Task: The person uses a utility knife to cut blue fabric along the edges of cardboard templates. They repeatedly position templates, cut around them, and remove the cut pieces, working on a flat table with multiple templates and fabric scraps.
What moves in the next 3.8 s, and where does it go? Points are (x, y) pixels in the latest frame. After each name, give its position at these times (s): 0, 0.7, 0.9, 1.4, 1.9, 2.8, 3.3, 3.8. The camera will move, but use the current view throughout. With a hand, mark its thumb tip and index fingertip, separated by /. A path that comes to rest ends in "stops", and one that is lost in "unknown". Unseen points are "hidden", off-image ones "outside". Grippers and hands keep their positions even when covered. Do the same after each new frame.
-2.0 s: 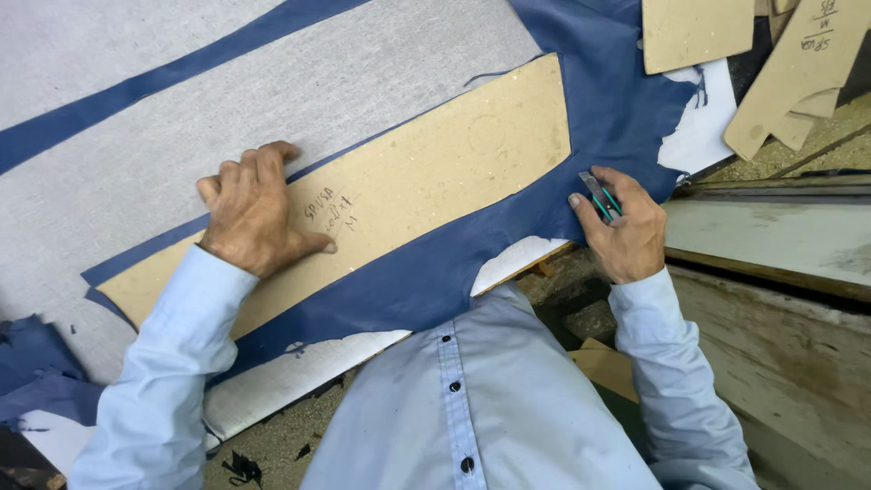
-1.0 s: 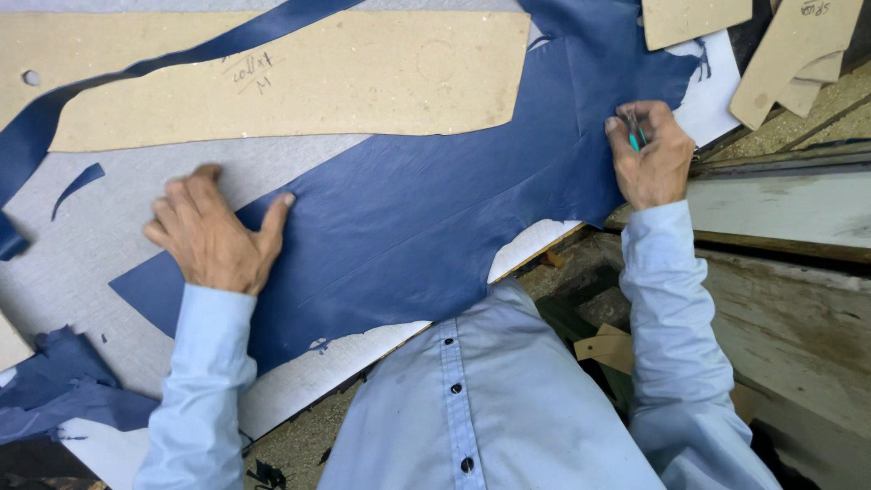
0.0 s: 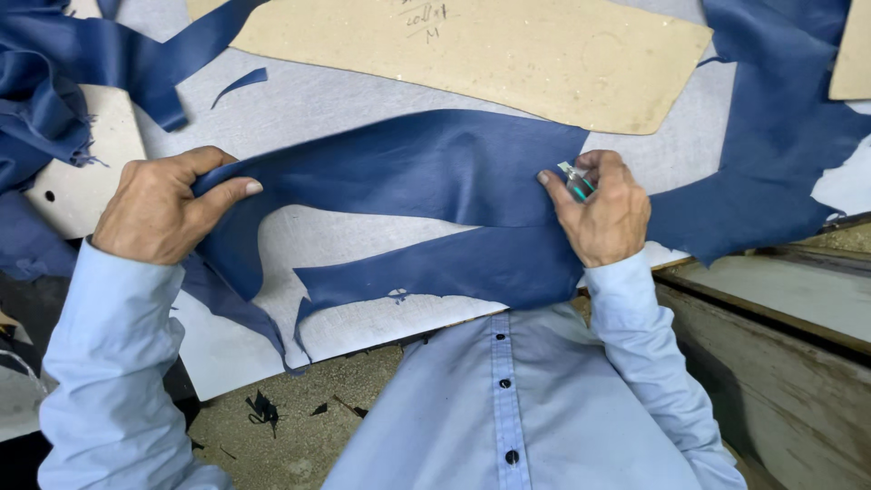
teal utility knife: (577, 182) (610, 189) (587, 188) (774, 189) (478, 196) (518, 334) (510, 249) (507, 244)
large blue fabric panel: (395, 166) (377, 160) (377, 156) (465, 164) (446, 172) (296, 234) (312, 160) outside
left hand: (255, 188)/(236, 179) (212, 143)/(157, 99) (218, 182)/(145, 155) (227, 216)/(161, 192) (439, 301)/(423, 270) (402, 319)/(409, 281) (272, 6)/outside outside
right hand: (550, 178)/(589, 164) (579, 178)/(606, 179) (552, 181)/(579, 182) (712, 195)/(710, 191) (451, 195)/(458, 171) (518, 305)/(464, 281) (477, 246)/(496, 255) (475, 240)/(495, 261)

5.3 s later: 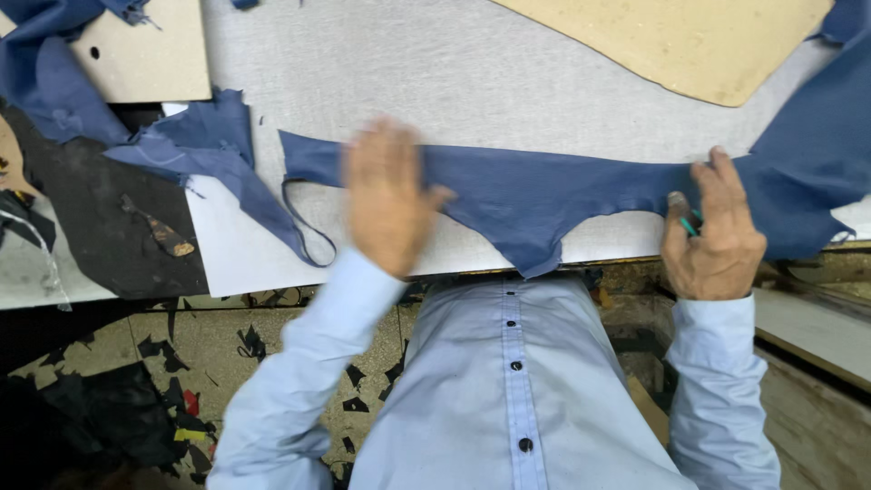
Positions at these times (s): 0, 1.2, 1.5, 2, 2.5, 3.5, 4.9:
teal utility knife: (687, 222) (783, 277) outside outside outside hidden (820, 196)
long ragged blue fabric remnant: (612, 186) (667, 184) stops
long straight cardboard strip template: hidden hidden outside outside outside hidden (518, 181)
left hand: (453, 196)/(405, 123) (647, 297)/(651, 182) (644, 272)/(637, 178) (624, 261)/(607, 186) (627, 261)/(607, 186) (490, 224)/(422, 152) (399, 198)/(397, 171)
right hand: (684, 193)/(698, 167) (769, 248)/(825, 225) outside outside outside unknown

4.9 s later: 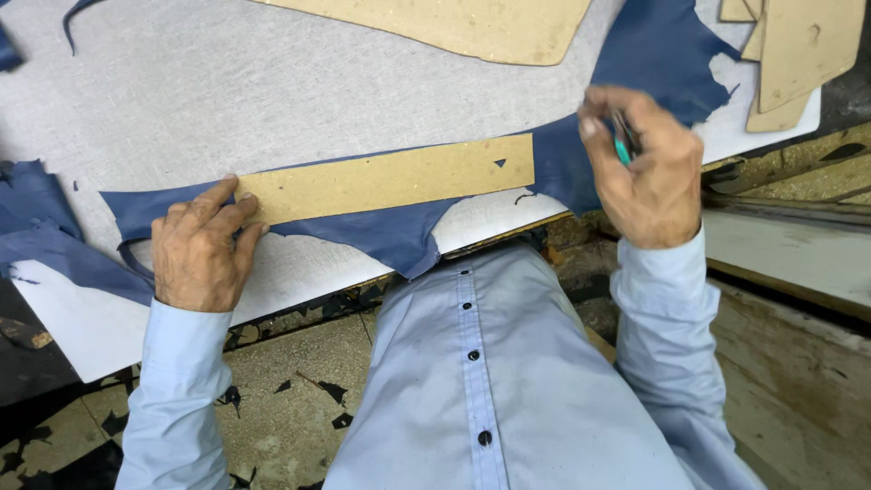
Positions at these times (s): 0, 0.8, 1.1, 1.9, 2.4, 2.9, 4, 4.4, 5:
teal utility knife: (622, 139) (637, 162) (651, 163) (680, 165) (659, 147) (781, 103) outside (527, 154) (435, 223)
long ragged blue fabric remnant: (544, 163) (544, 163) (544, 163) (544, 163) (511, 154) (595, 129) (568, 147) stops
long straight cardboard strip template: (385, 180) (440, 154) outside stops
small rectangular cardboard template with hole: hidden hidden hidden outside outside outside outside (413, 156) (327, 180)
left hand: (263, 228)/(250, 201) (329, 246)/(297, 200) (512, 388)/(507, 352) (498, 339)/(479, 323) (484, 326)/(473, 312) (466, 251)/(422, 185) (331, 241)/(241, 192) (311, 252)/(242, 212) (279, 222)/(267, 183)
right hand: (578, 121)/(574, 94) (597, 149)/(597, 138) (639, 102)/(647, 83) (660, 149)/(684, 143) (641, 141)/(662, 142) (776, 91)/(793, 98) outside (492, 151)/(492, 128) (421, 211)/(415, 183)

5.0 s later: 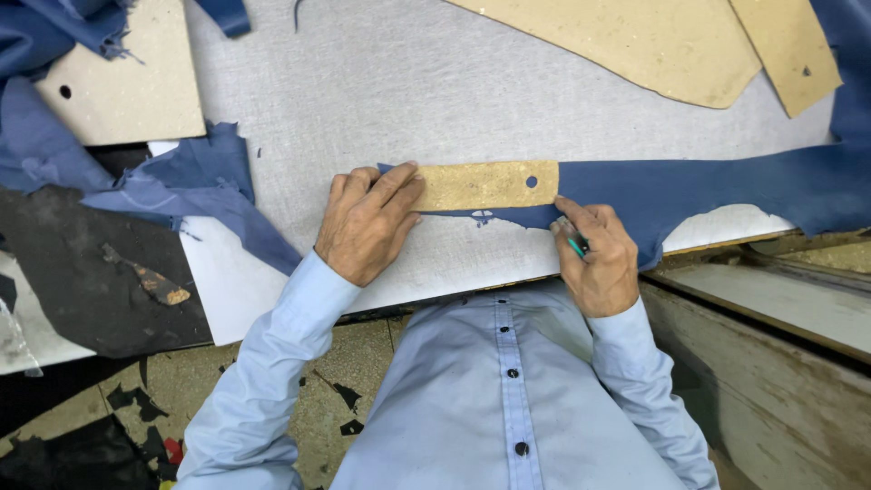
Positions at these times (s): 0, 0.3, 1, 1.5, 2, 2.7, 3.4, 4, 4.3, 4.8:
teal utility knife: (574, 241) (569, 252) (611, 248) (495, 295) (539, 291) (555, 268) (525, 272) (496, 277) (560, 219) (452, 260)
left hand: (416, 219)/(420, 179) (416, 219)/(419, 186) (355, 160)/(350, 129) (460, 198)/(485, 191) (433, 215)/(465, 182) (430, 178)/(453, 137) (476, 191)/(532, 196) (475, 185)/(542, 184) (460, 192)/(536, 184) (477, 181)/(532, 182)
right hand: (559, 227)/(562, 200) (555, 242)/(559, 206) (604, 258)/(618, 223) (487, 300)/(504, 278) (526, 278)/(553, 261) (541, 264)/(579, 238) (398, 213)/(401, 200) (490, 271)/(501, 255) (555, 217)/(570, 200) (448, 253)/(460, 233)

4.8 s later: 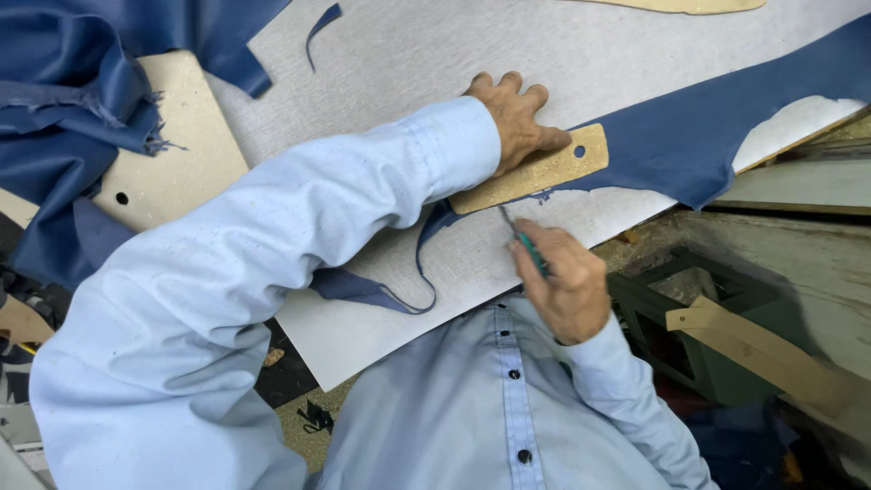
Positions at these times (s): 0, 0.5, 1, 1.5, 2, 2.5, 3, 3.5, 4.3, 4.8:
teal utility knife: (525, 244) (545, 247) (565, 251) (609, 131) (656, 233) (581, 190) (679, 170) (665, 226) (643, 204) (641, 209)
small rectangular cardboard template with hole: (531, 173) (531, 173) (531, 173) (531, 173) (531, 173) (531, 173) (531, 173) (530, 155) (473, 90) (473, 90)
small blue fabric strip: hidden hidden hidden hidden hidden hidden hidden (562, 166) (413, 141) hidden
left hand: (518, 160)/(573, 143) (513, 179)/(569, 148) (507, 176)/(562, 142) (545, 189)/(573, 147) (540, 179)/(574, 149) (515, 191)/(571, 148) (506, 186)/(563, 154) (516, 167)/(542, 115) (417, 139)/(397, 129) unknown
right hand: (518, 238)/(525, 215) (464, 226)/(463, 212) (561, 259)/(567, 238) (615, 147)/(622, 126) (647, 227)/(650, 207) (499, 220)/(481, 208) (577, 190)/(570, 181) (631, 218)/(659, 187) (618, 191)/(644, 152) (614, 188)/(643, 150)

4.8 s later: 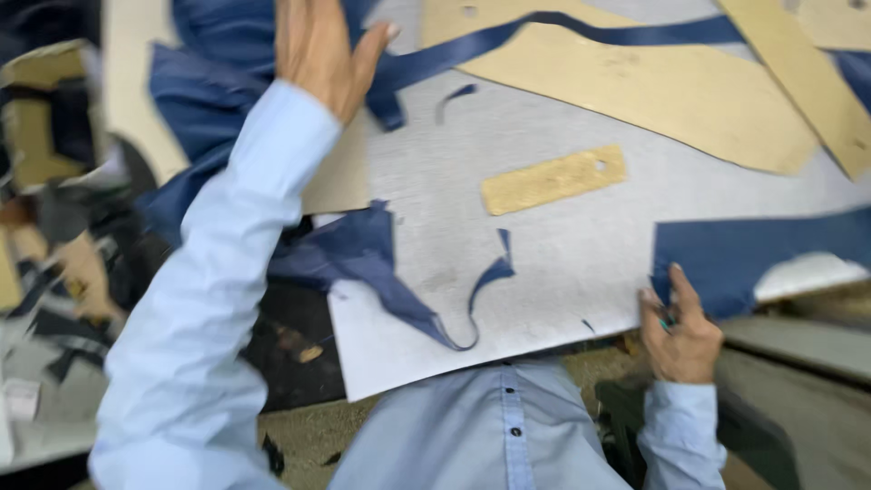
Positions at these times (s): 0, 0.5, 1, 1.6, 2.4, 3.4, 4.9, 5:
teal utility knife: (667, 318) (686, 379) (832, 311) (655, 354) (727, 371) (721, 298) (751, 283) (741, 282)
long ragged blue fabric remnant: (776, 242) (801, 239) (781, 242) (795, 243) stops
small rectangular cardboard template with hole: (553, 180) (553, 180) (553, 180) (553, 175) (560, 190) (649, 244) stops
right hand: (645, 294)/(677, 268) (671, 352)/(701, 328) (810, 289)/(832, 262) (569, 381)/(571, 318) (702, 346)/(718, 321) (710, 295)/(716, 250) (746, 284)/(754, 269) (740, 283)/(746, 268)

